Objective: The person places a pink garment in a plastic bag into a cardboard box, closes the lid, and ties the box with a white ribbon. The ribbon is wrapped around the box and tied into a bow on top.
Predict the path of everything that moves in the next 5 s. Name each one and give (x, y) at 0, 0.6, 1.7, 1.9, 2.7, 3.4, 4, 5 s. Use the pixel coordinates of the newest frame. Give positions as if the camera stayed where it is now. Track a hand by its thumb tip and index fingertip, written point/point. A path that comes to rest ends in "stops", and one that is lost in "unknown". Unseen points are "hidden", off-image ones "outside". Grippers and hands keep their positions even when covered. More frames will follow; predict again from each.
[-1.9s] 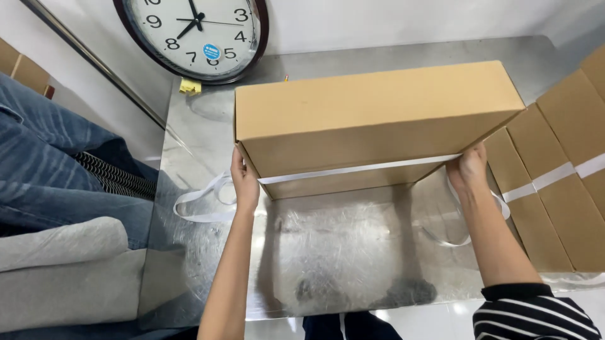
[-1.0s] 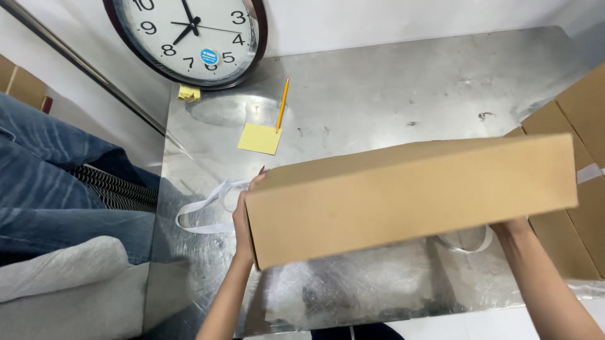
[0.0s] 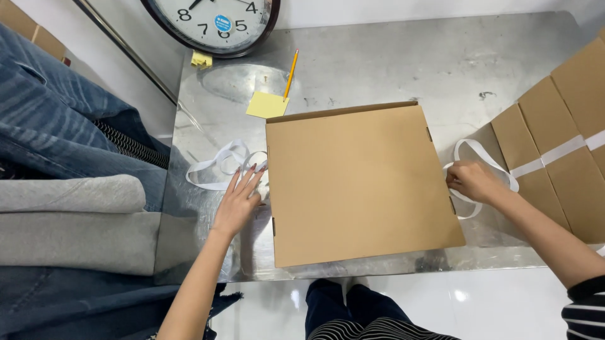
white ribbon: (219, 166) (224, 173) (225, 169) (236, 165) (351, 162) (347, 154) (332, 141) (318, 149)
left hand: (258, 196)/(250, 204) (235, 196)/(240, 195) (270, 164)/(256, 140) (290, 157)/(277, 125) (335, 168)/(346, 122) (335, 157)/(330, 136) (320, 150)/(321, 120) (337, 145)/(341, 166)
right hand: (452, 183)/(452, 185) (488, 165)/(483, 168) (472, 127)/(494, 106) (475, 122)/(491, 95) (348, 158)/(336, 151) (357, 145)/(338, 133) (337, 113)/(327, 106) (304, 104)/(292, 106)

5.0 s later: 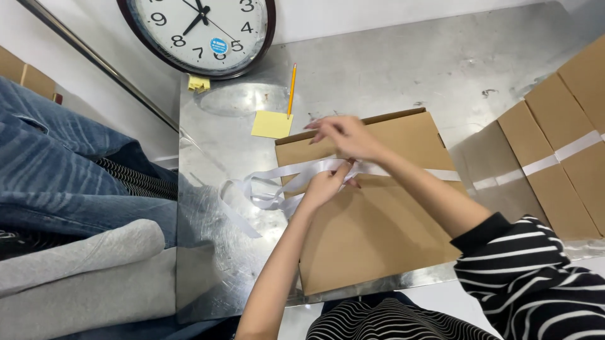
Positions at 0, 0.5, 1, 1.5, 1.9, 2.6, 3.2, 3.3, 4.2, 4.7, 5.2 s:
white ribbon: (336, 167) (357, 170) (360, 165) (361, 183) (343, 179) (317, 184) (360, 170) (356, 167) (357, 165) (358, 169) (361, 169)
left hand: (355, 162)/(360, 181) (354, 168)/(360, 185) (357, 158)/(359, 188) (362, 179)/(367, 193) (372, 182)/(366, 195) (364, 180)/(363, 185) (364, 163)/(357, 171) (360, 161)/(353, 173) (353, 156)/(354, 164) (351, 173)/(351, 183) (351, 169)/(350, 184)
right hand: (318, 123)/(305, 126) (405, 122)/(399, 143) (537, 71)/(541, 71) (329, 168)/(324, 146) (279, 172)/(276, 154) (245, 179)/(227, 171) (385, 143)/(384, 145) (397, 169)/(398, 153) (391, 163)/(379, 154) (402, 155)/(373, 142) (379, 163)/(382, 166)

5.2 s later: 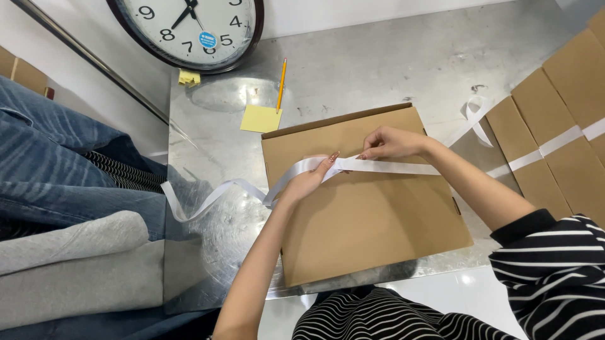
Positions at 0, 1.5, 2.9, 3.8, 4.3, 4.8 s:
brown cardboard box: (360, 192) (363, 177) (384, 181) (391, 183) (387, 146) (386, 64)
white ribbon: (342, 164) (365, 161) (384, 168) (388, 170) (383, 144) (380, 90)
left hand: (331, 164)/(331, 179) (316, 130)/(315, 134) (311, 142)/(308, 152) (318, 147)/(317, 151) (304, 123)/(308, 137) (286, 75)/(297, 76)
right hand: (361, 159)/(364, 162) (418, 188)/(424, 209) (464, 185)/(480, 196) (471, 184)/(469, 190) (479, 142)/(475, 148) (487, 49)/(482, 57)

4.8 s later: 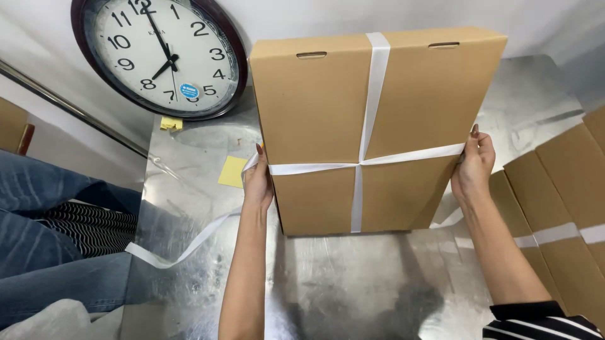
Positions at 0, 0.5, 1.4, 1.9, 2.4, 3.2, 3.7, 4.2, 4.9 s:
brown cardboard box: (367, 137) (366, 104) (388, 257) (355, 260) (353, 252) stops
white ribbon: (359, 163) (351, 159) (384, 233) (354, 251) (352, 248) (351, 255) (349, 251) (352, 224) (355, 222)
left hand: (260, 144)/(274, 142) (260, 141)/(257, 141) (274, 221)/(277, 221) (275, 265)/(276, 260) (277, 257)/(279, 254) (338, 243)/(339, 207) (353, 216)/(356, 226) (351, 218)/(355, 213) (353, 219)/(353, 221)
right hand: (474, 130)/(470, 136) (459, 112)/(464, 116) (459, 232)/(462, 223) (445, 268)/(435, 257) (434, 264)/(434, 260) (429, 190)/(440, 196) (304, 213)/(307, 221) (400, 254)/(436, 223) (426, 238)/(422, 217)

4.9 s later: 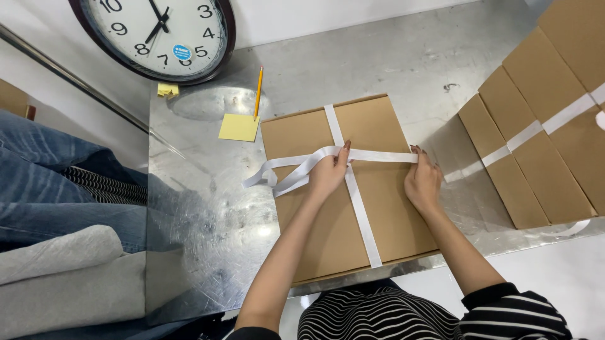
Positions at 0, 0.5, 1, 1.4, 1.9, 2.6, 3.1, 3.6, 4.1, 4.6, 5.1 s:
brown cardboard box: (352, 186) (352, 186) (352, 186) (352, 186) (352, 186) (352, 186) (351, 183) (350, 185) (351, 185) (363, 177) (359, 178)
left hand: (349, 145)/(350, 154) (348, 147)/(351, 153) (347, 152)/(352, 153) (349, 147)/(354, 151) (344, 148)/(352, 159) (331, 159)/(331, 179) (328, 130)/(325, 134) (336, 123)/(331, 129) (313, 139)/(295, 123) (308, 178)/(308, 180) (306, 156)/(323, 165)
right hand: (418, 164)/(412, 147) (352, 136)/(333, 133) (365, 119)/(376, 138) (417, 108)/(419, 112) (362, 154)/(355, 158) (388, 158)/(392, 170) (389, 199)/(386, 213) (389, 220)/(390, 240) (420, 190)/(416, 206) (406, 133)/(404, 146) (412, 140)/(410, 150)

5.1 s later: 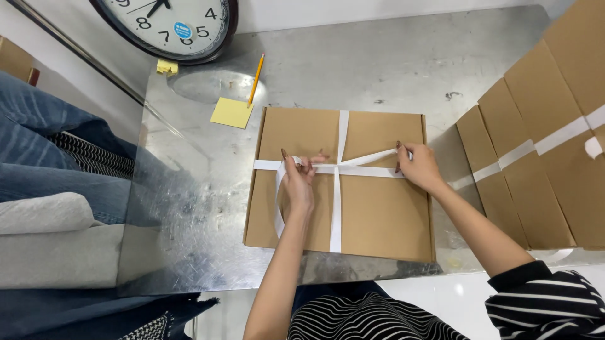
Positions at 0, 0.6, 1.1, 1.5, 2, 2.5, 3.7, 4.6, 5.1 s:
white ribbon: (338, 167) (343, 169) (340, 169) (342, 168) (342, 171) (337, 170) (341, 174) (335, 168) (327, 171)
left hand: (287, 153)/(303, 164) (345, 157)/(332, 158) (347, 163)/(331, 160) (343, 164)/(332, 157) (344, 167)/(333, 158) (343, 166)/(327, 157) (351, 173)/(330, 158) (310, 172)/(326, 178) (228, 213)/(245, 204)
right hand: (398, 149)/(396, 159) (405, 146)/(408, 157) (397, 134)/(403, 142) (365, 192)/(364, 187) (347, 183)/(352, 148) (354, 176)/(352, 174) (366, 213)/(379, 192) (337, 134)/(334, 140) (329, 136)/(327, 142)

